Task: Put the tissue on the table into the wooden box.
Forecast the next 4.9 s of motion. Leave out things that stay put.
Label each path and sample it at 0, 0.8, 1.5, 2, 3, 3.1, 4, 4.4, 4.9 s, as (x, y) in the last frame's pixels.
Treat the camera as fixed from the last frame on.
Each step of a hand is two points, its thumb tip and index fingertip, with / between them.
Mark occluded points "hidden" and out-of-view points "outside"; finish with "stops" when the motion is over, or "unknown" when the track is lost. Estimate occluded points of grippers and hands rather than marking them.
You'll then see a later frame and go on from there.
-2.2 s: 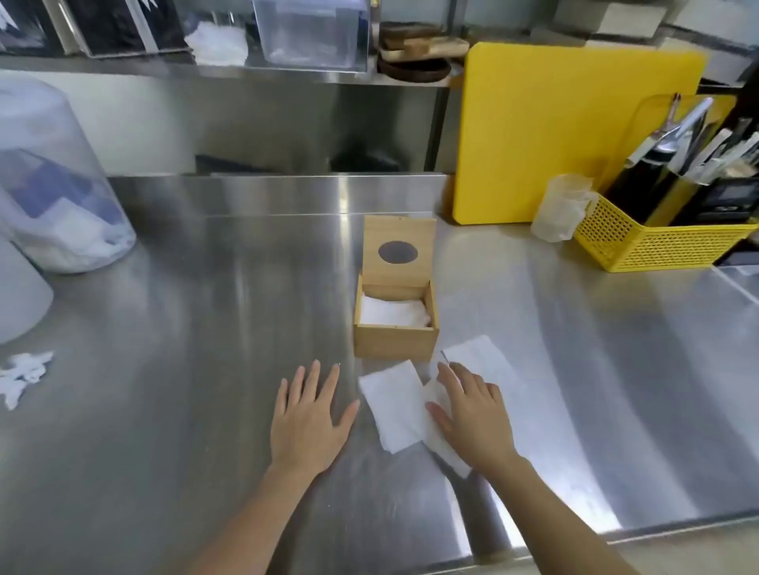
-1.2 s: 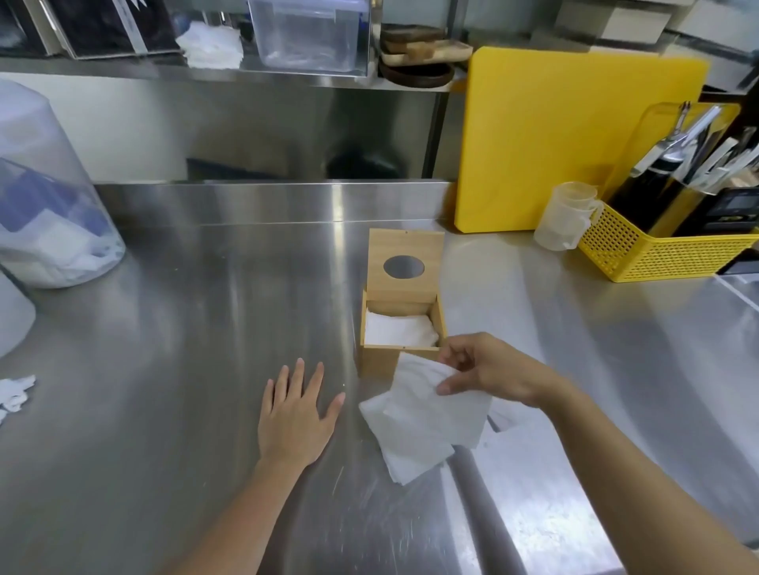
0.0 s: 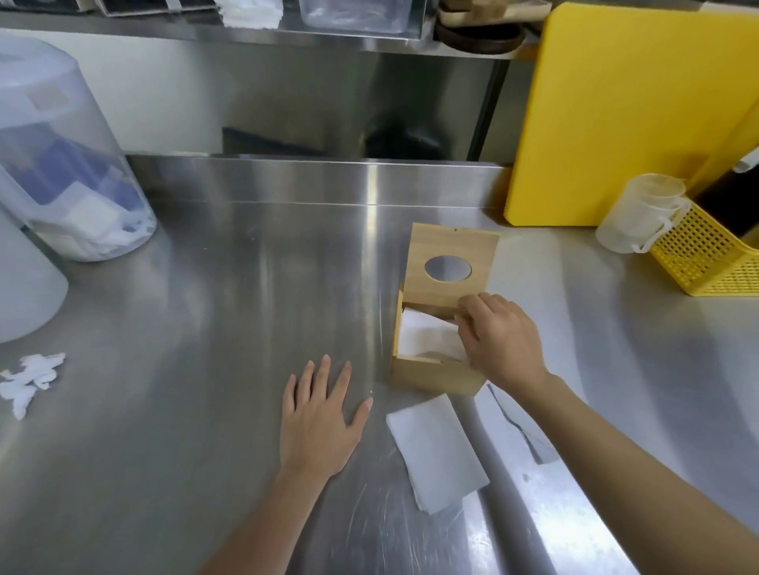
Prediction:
white tissue: (436, 453) (427, 452) (441, 367) (426, 336) (411, 338) (413, 337) (437, 340) (437, 340) hidden
white tissue: (524, 423) (524, 423) (524, 423) (524, 423) (524, 423) (524, 423) (532, 407) (537, 408) (438, 341)
left hand: (363, 399)/(342, 372) (362, 402)/(342, 365) (358, 389)/(340, 387) (359, 398)/(341, 384) (359, 400)/(341, 385) (360, 398)/(341, 385) (369, 402)/(343, 365) (369, 407)/(340, 382) (369, 410)/(343, 395)
right hand: (473, 313)/(473, 322) (443, 429)/(473, 423) (447, 338)/(444, 341) (433, 307)/(428, 304) (427, 340)/(415, 328) (430, 339)/(421, 323) (561, 410)/(566, 410) (543, 394)/(552, 384) (447, 325)/(449, 316)

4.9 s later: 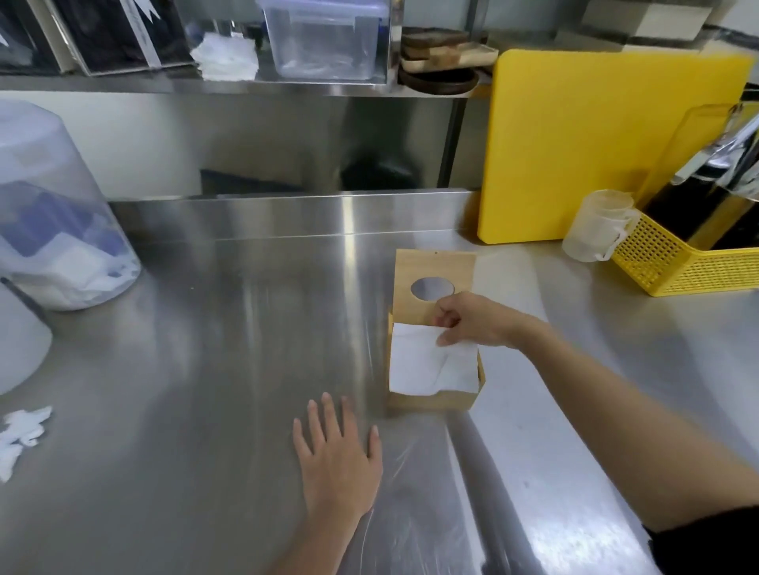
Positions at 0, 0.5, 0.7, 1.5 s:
left hand: (371, 434)/(343, 422) (366, 417)/(342, 421) (366, 418)/(342, 422) (362, 386)/(346, 370)
right hand: (439, 343)/(440, 335) (436, 335)/(429, 324) (425, 359)/(422, 342) (393, 343)/(393, 327)

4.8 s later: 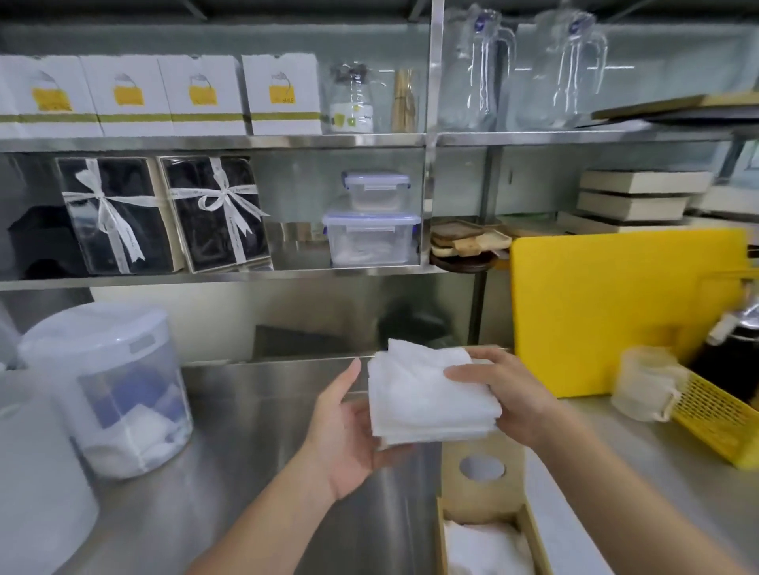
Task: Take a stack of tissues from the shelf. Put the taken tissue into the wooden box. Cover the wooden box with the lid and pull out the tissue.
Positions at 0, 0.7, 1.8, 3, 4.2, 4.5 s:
stack of white tissues: (429, 394) (496, 516) (485, 541) (494, 544) hidden hidden
wooden box lid with oval hole: (483, 469) (483, 469) (483, 469) (482, 461) (492, 534) (489, 532)
left hand: (368, 363)/(409, 389) (466, 509)/(464, 508) (449, 524)/(439, 508) (457, 467)/(432, 434) (495, 562)/(464, 487) (493, 553)/(465, 486)
right hand: (440, 374)/(446, 356) (528, 513)/(525, 500) (512, 525)/(530, 533) (515, 444)/(511, 431) (498, 545)/(506, 559) (478, 518)/(476, 510)

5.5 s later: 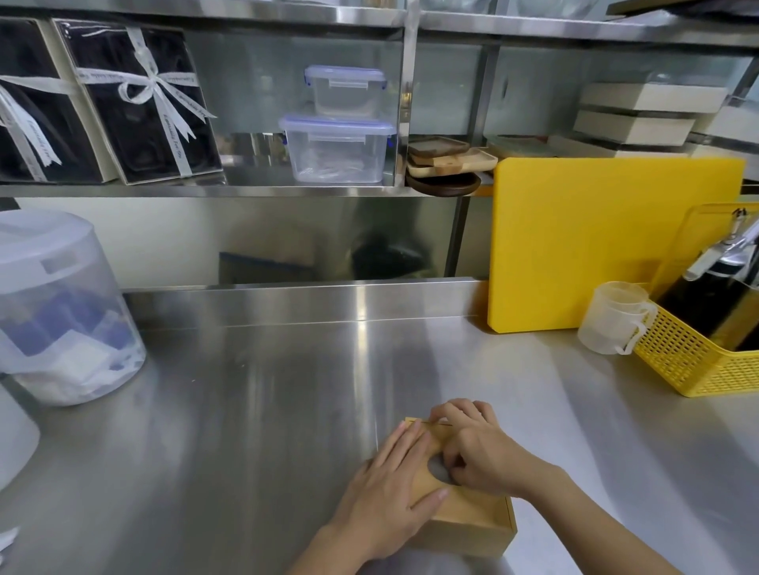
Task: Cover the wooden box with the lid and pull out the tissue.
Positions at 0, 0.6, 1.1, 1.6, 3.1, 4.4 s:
white tissue: hidden hidden hidden (441, 466) (456, 476) (447, 456)
left hand: (449, 488)/(432, 421) (447, 485)/(433, 423) (446, 485)/(430, 422) (447, 486)/(433, 426) (424, 473)/(448, 474) (444, 452)/(448, 445)
right hand: (432, 453)/(450, 467) (436, 459)/(461, 482) (427, 458)/(434, 474) (454, 477)/(463, 488) (462, 476)/(428, 447) (458, 462)/(462, 455)

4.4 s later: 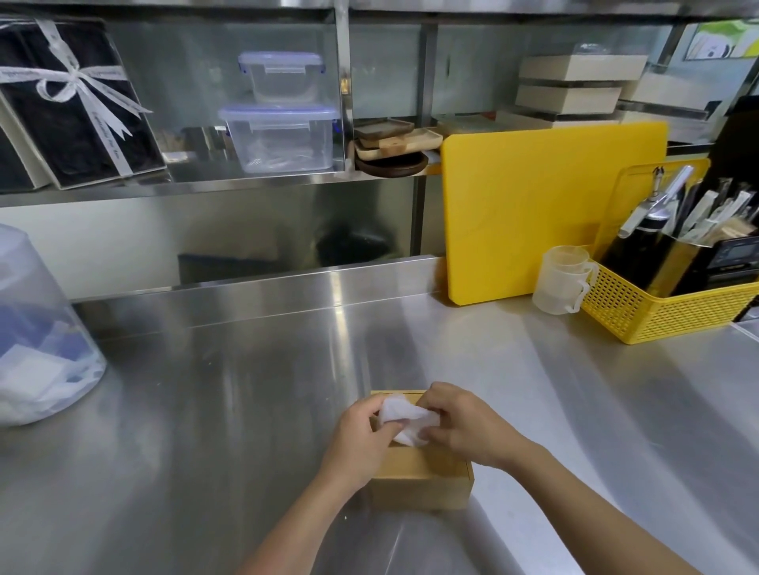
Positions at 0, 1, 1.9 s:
left hand: (405, 417)/(408, 410) (379, 420)/(389, 422) (379, 395)/(382, 409)
right hand: (418, 424)/(421, 418) (434, 422)/(428, 423) (450, 400)/(449, 414)

